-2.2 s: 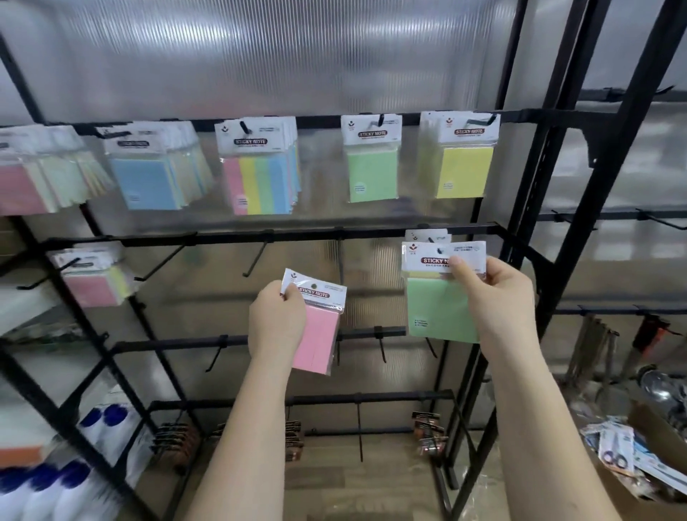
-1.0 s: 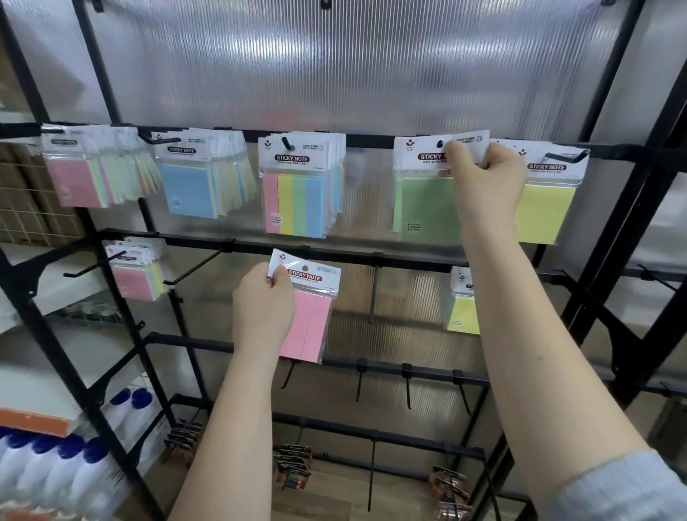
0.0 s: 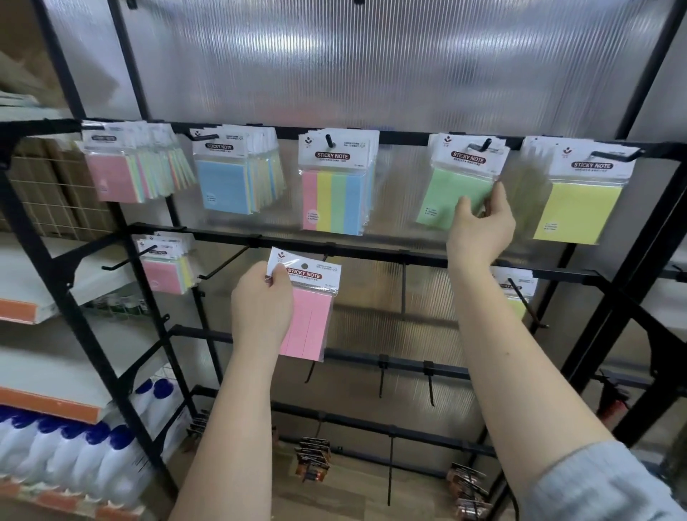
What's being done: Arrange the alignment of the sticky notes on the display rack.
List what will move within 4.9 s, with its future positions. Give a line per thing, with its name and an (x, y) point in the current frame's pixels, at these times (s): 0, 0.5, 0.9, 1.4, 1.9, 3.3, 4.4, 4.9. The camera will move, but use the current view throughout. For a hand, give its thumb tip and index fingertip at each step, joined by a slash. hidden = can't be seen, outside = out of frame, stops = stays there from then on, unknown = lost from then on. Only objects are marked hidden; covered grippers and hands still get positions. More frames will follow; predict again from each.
pink strip sticky note pack: (306, 307) (186, 337) (77, 302) (71, 190) (64, 159) (90, 159) stops
pink sticky note pack: (161, 267) (161, 267) (161, 267) (161, 267) (161, 267) (161, 267) (139, 288) (101, 300)
left hand: (274, 263)/(290, 272) (146, 285)/(164, 292) (47, 255)/(47, 282) (39, 149)/(55, 167) (33, 119)/(44, 139) (60, 180)/(66, 188) (46, 235)/(48, 249) (85, 257)/(94, 262)
right hand: (468, 200)/(478, 184) (337, 283)/(331, 274) (232, 274)/(229, 276) (190, 242)/(185, 250) (179, 244)/(176, 248) (169, 265)/(167, 273) (141, 262)/(147, 277) (103, 273)/(94, 286)

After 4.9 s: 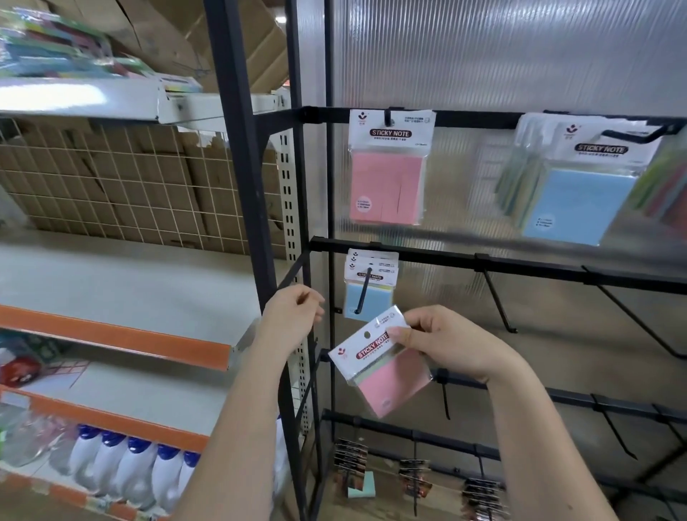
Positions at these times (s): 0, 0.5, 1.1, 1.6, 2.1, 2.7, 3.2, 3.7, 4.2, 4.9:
pink sticky note pack: (384, 363) (458, 349) (470, 342) (479, 322) (476, 305) (447, 242) (398, 158) (388, 161) (376, 171) (382, 173)
blue sticky note pack: (368, 292) (373, 293) (381, 295) (376, 314) (346, 348) (315, 304) (309, 302) (294, 302) (267, 301) (255, 302)
left hand: (312, 293)/(324, 299) (357, 276)/(355, 285) (365, 276)/(364, 291) (353, 280)/(347, 302) (343, 294)/(345, 313) (295, 242)/(299, 264) (290, 240)/(293, 269) (280, 240)/(287, 262) (273, 237)/(281, 262) (274, 237)/(281, 259)
right hand: (386, 327)/(376, 344) (467, 305)/(451, 323) (483, 300)/(469, 320) (497, 281)/(475, 300) (502, 264)/(481, 280) (457, 193)/(457, 201) (409, 94)/(402, 111) (398, 101)/(390, 116) (387, 111)/(382, 111) (401, 120)/(406, 140)

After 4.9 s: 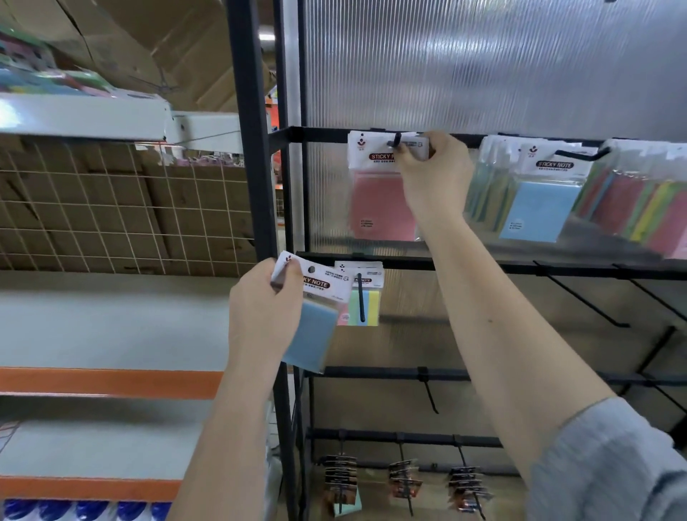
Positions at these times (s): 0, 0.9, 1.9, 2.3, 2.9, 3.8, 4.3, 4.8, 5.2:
blue sticky note pack: (315, 315) (416, 285) (580, 198) (576, 203) (572, 209) (546, 197) stops
left hand: (290, 253)/(293, 275) (398, 231)/(394, 260) (600, 139)/(595, 175) (602, 139)/(576, 170) (601, 146)/(564, 178) (553, 151)/(532, 179) (466, 220)/(463, 242) (333, 264)/(338, 284) (297, 270)/(301, 290)
right hand: (399, 141)/(407, 159) (525, 271)/(512, 276) (575, 319)/(558, 312) (580, 323)/(563, 324) (577, 323)/(558, 320) (558, 324)/(544, 330) (481, 344)/(469, 339) (399, 315)/(392, 311) (380, 285)/(377, 283)

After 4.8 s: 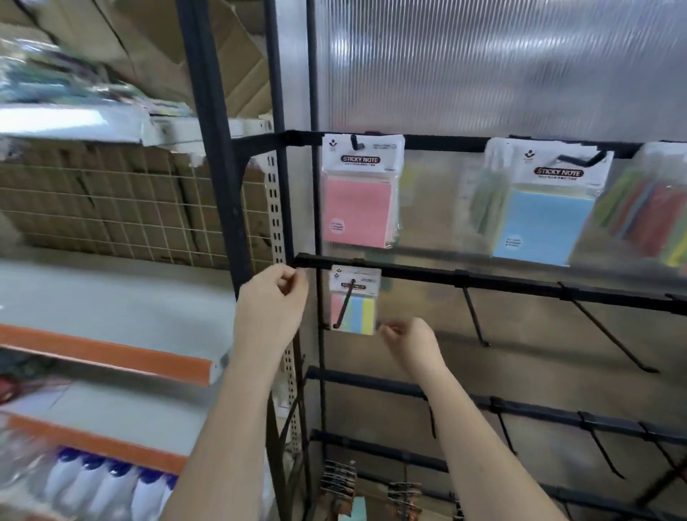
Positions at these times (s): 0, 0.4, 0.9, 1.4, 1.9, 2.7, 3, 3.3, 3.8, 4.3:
multicolor striped sticky note pack: (353, 302) (350, 302) (346, 303) (338, 354) (369, 346) (436, 335) (441, 341) (449, 340) (466, 334) (589, 333)
green sticky note pack: hidden hidden hidden (344, 292) (344, 292) (355, 307) (354, 317) (346, 338) (336, 357) (401, 331)
left hand: (299, 267)/(304, 287) (266, 270)/(269, 290) (264, 275)/(265, 296) (254, 301)/(264, 308) (305, 309)/(316, 311) (338, 284)/(333, 298) (333, 287)/(334, 299) (323, 294)/(327, 308) (312, 292)/(317, 304) (380, 270)/(382, 280)
right hand: (385, 326)/(381, 322) (372, 293)/(371, 291) (362, 296)/(361, 313) (359, 310)/(353, 337) (405, 295)/(387, 323) (479, 288)/(456, 318) (487, 293)/(462, 322) (498, 293)/(483, 333) (505, 292)/(483, 323) (653, 299)/(624, 330)

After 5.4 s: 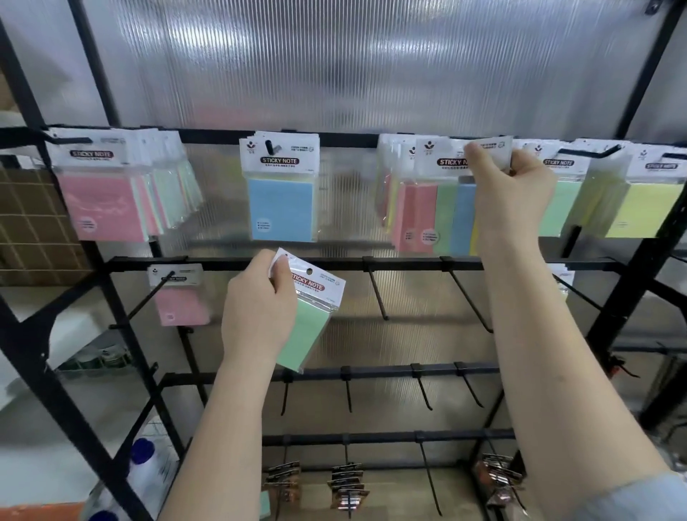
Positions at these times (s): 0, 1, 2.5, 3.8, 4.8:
multicolor striped sticky note pack: (447, 199) (432, 200) (390, 199) stops
green sticky note pack: (306, 312) (273, 298) (644, 219) (567, 192) (557, 192)
yellow sticky note pack: (562, 283) (562, 283) (562, 283) (562, 283) (586, 321)
left hand: (276, 256)/(283, 279) (248, 239)/(244, 273) (627, 163)/(614, 198) (552, 145)/(546, 170) (528, 264)/(533, 274)
right hand: (468, 142)/(504, 175) (461, 172)/(488, 165) (628, 331)/(614, 331) (576, 298)/(567, 301) (600, 304)/(600, 318)

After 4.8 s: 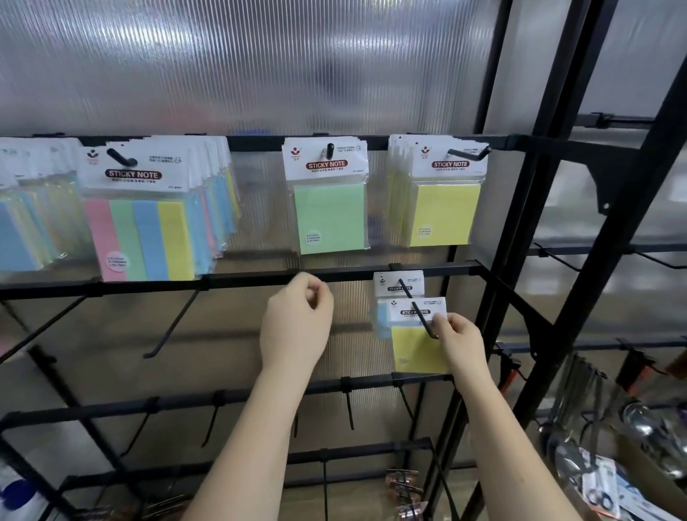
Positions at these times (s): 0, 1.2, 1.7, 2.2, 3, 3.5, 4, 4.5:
yellow sticky note pack: (420, 337) (536, 344) (569, 359) (604, 374) (510, 226) (490, 200) stops
blue sticky note pack: (386, 305) (406, 309) (409, 321) (435, 378) (368, 353) (354, 332) (347, 326) (345, 326)
left hand: (320, 282)/(326, 294) (387, 301)/(379, 304) (390, 297)/(394, 301) (404, 325)/(413, 343) (329, 289)/(337, 322) (310, 266)/(322, 301) (302, 264)/(314, 293) (301, 262)/(312, 290)
right hand: (438, 317)/(434, 334) (565, 297)/(548, 322) (598, 309)/(578, 335) (639, 320)/(613, 345) (535, 167)/(527, 183) (511, 143)/(497, 155) (502, 145)/(496, 151) (502, 145)/(498, 150)

